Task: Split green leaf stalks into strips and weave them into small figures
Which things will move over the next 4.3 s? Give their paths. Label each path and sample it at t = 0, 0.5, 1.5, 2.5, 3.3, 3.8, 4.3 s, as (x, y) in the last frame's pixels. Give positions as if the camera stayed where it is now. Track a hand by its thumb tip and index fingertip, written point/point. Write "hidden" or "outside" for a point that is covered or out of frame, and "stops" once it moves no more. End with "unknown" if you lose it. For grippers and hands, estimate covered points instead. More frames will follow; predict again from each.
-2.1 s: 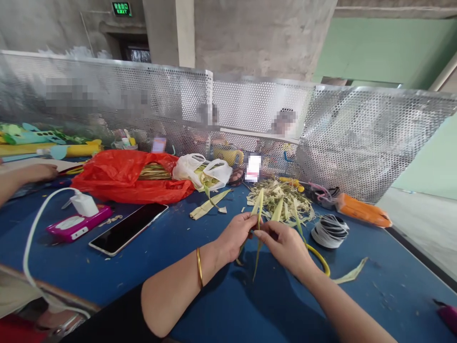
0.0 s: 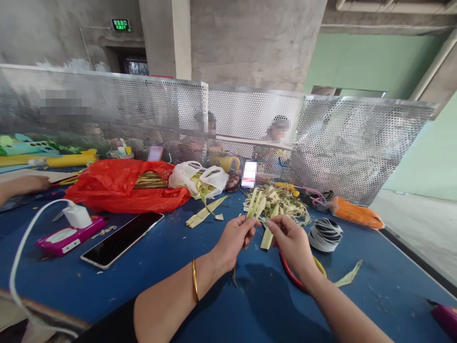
split green leaf stalk: (248, 225) (259, 236) (238, 224) (230, 217) (233, 219) (232, 220) (244, 225)
scissors with red and yellow handles: (293, 267) (293, 267) (292, 258) (291, 232) (291, 236) (295, 244) (299, 265)
left hand: (258, 217)/(260, 226) (269, 232)/(271, 243) (255, 217)/(254, 225) (246, 209)/(244, 216) (250, 214)/(247, 221) (249, 211)/(247, 219) (262, 222)/(260, 231)
right hand: (265, 222)/(267, 229) (277, 214)/(281, 220) (298, 256)/(292, 243) (279, 238)/(279, 228) (278, 236)/(279, 236) (287, 233)/(293, 236) (289, 234)/(291, 238)

